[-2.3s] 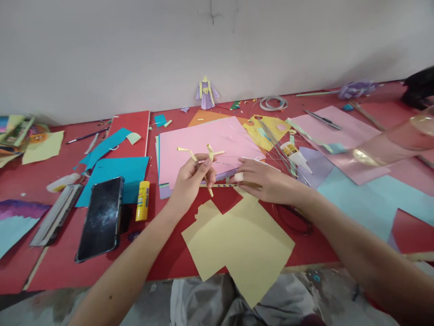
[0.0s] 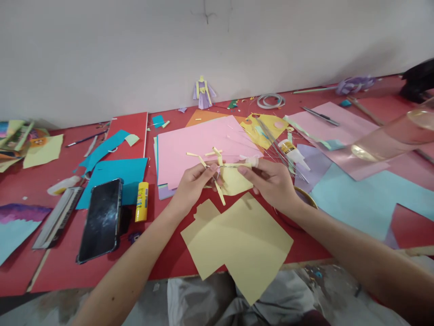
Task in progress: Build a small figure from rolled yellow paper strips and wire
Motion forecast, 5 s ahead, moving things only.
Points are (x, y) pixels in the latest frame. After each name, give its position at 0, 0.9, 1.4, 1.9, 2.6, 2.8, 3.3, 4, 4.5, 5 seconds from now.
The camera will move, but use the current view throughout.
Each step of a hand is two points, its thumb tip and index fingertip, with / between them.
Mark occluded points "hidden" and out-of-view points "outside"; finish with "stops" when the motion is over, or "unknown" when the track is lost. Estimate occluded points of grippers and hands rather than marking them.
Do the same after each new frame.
wire figure with rolled yellow paper limbs: (214, 170) (214, 171) (216, 171) (216, 171) (217, 173) (221, 178) stops
small yellow paper piece: (235, 179) (237, 183) (236, 184) (236, 182) (235, 187) (240, 192) (241, 194) (243, 198) stops
left hand: (219, 164)/(224, 168) (217, 164)/(220, 178) (219, 165)/(223, 175) (218, 165)/(220, 176) (221, 167)/(224, 178) (227, 171)/(228, 182) (227, 172)/(228, 181) (229, 175)/(232, 182) stops
right hand: (239, 169)/(240, 176) (234, 172)/(229, 165) (235, 173)/(230, 167) (237, 172)/(232, 166) (235, 174)/(229, 170) (232, 180)/(224, 178) (232, 182)/(223, 179) (233, 184)/(224, 183) (232, 185)/(227, 184) (233, 185)/(227, 185)

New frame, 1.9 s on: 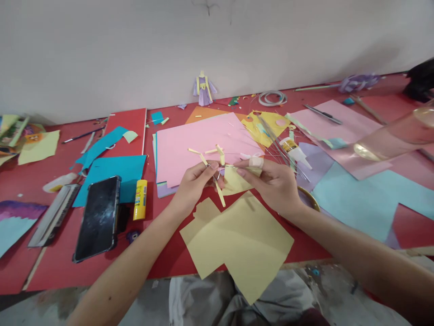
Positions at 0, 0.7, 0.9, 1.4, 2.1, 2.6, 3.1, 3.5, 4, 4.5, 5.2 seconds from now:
wire figure with rolled yellow paper limbs: (216, 169) (217, 171) (221, 177) stops
small yellow paper piece: (236, 180) (235, 185) (240, 191) (241, 192) (243, 196) (242, 198) (241, 198) (241, 199) (241, 200) (240, 199) (238, 197)
left hand: (218, 163)/(220, 175) (222, 165)/(224, 176) (228, 170)/(228, 181) (228, 170)/(228, 180) (229, 173)/(232, 180) (230, 175)/(234, 180) (230, 176)/(233, 182) (230, 178)/(234, 183) (231, 177)/(234, 184) (228, 174)/(228, 188) (225, 170)/(228, 180)
right hand: (237, 170)/(232, 164) (236, 173)/(229, 168) (233, 179)/(224, 176) (232, 181)/(223, 178) (233, 183)/(224, 182) (233, 183)/(227, 183) (234, 183)/(227, 184) (232, 184)/(227, 184) (232, 184)/(228, 185) (235, 182)/(225, 184) (239, 181)/(225, 169)

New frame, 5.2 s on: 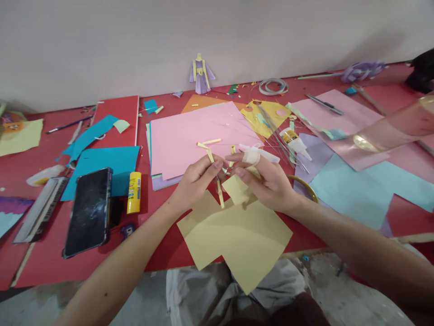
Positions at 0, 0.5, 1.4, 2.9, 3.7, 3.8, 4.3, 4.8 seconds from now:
small yellow paper piece: (237, 188) (237, 186) (239, 175) (241, 172) (240, 178) stops
left hand: (223, 161)/(227, 171) (226, 160)/(226, 167) (219, 156)/(220, 167) (228, 164)/(224, 166) stops
right hand: (238, 172)/(224, 159) (240, 169)/(229, 150) (244, 154)/(237, 140) (245, 154)/(237, 152) (239, 161)/(228, 157) (238, 162)/(227, 160) (238, 162)/(230, 161) (240, 156)/(232, 156)

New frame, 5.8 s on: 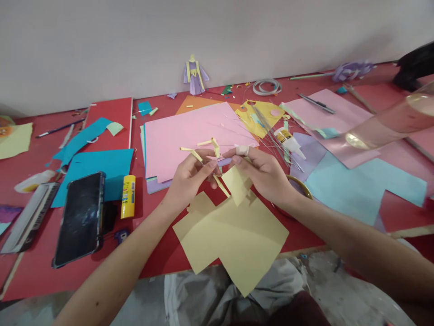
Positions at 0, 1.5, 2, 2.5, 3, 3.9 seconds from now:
wire figure with rolled yellow paper limbs: (211, 165) (217, 174) (217, 176) (219, 175) (219, 181) (219, 182)
small yellow paper piece: (237, 182) (234, 187) (234, 189) (234, 190) (236, 194) (235, 196)
left hand: (216, 161)/(217, 156) (228, 172)/(229, 159) (229, 173)/(234, 164) (229, 175)/(233, 168) (228, 180)/(232, 171) (227, 181)/(233, 169)
right hand: (234, 157)/(223, 156) (231, 168)/(220, 168) (229, 170)/(217, 171) (229, 172)/(220, 173) (226, 177)/(224, 180) (225, 179)/(223, 181)

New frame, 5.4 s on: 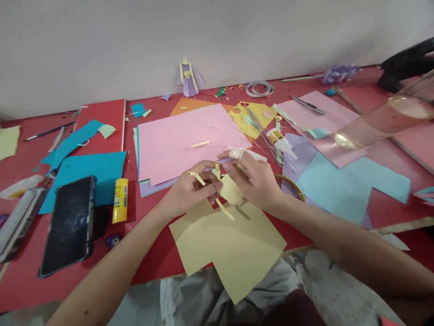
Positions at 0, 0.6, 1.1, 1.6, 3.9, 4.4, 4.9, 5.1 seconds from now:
wire figure with rolled yellow paper limbs: (212, 187) (206, 180) (206, 187) (206, 187) (201, 185) (200, 182) (198, 180) (204, 181)
small yellow paper piece: (232, 188) (227, 181) (227, 185) (226, 181) (219, 172) (218, 169) (213, 159) (218, 156)
left hand: (227, 187)/(225, 170) (220, 174)/(215, 163) (224, 181)/(217, 182) (223, 177)/(218, 181) (217, 172)/(211, 175) (213, 168)/(210, 173) (207, 160)/(207, 164) (212, 165)/(213, 165)

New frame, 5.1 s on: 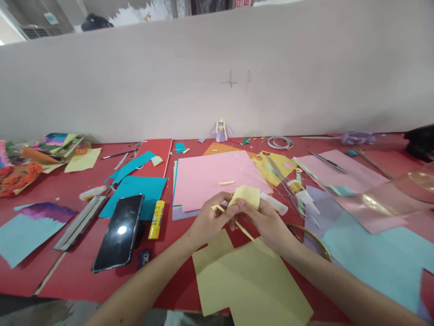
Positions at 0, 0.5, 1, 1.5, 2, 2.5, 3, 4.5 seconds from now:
wire figure with rolled yellow paper limbs: (232, 217) (234, 222) (232, 226) (232, 227) (232, 227) (232, 228) (233, 228) (230, 214)
small yellow paper piece: (246, 198) (250, 204) (244, 208) (245, 209) (244, 209) (244, 209) (246, 208) (254, 201)
left hand: (241, 205)/(240, 204) (241, 209)/(238, 194) unknown
right hand: (238, 200)/(231, 203) (238, 207)/(233, 202) (234, 212)/(234, 217) (233, 214)/(236, 219) (233, 214)/(235, 219) (234, 214)/(235, 219) (235, 212)/(237, 219) (244, 203)/(242, 210)

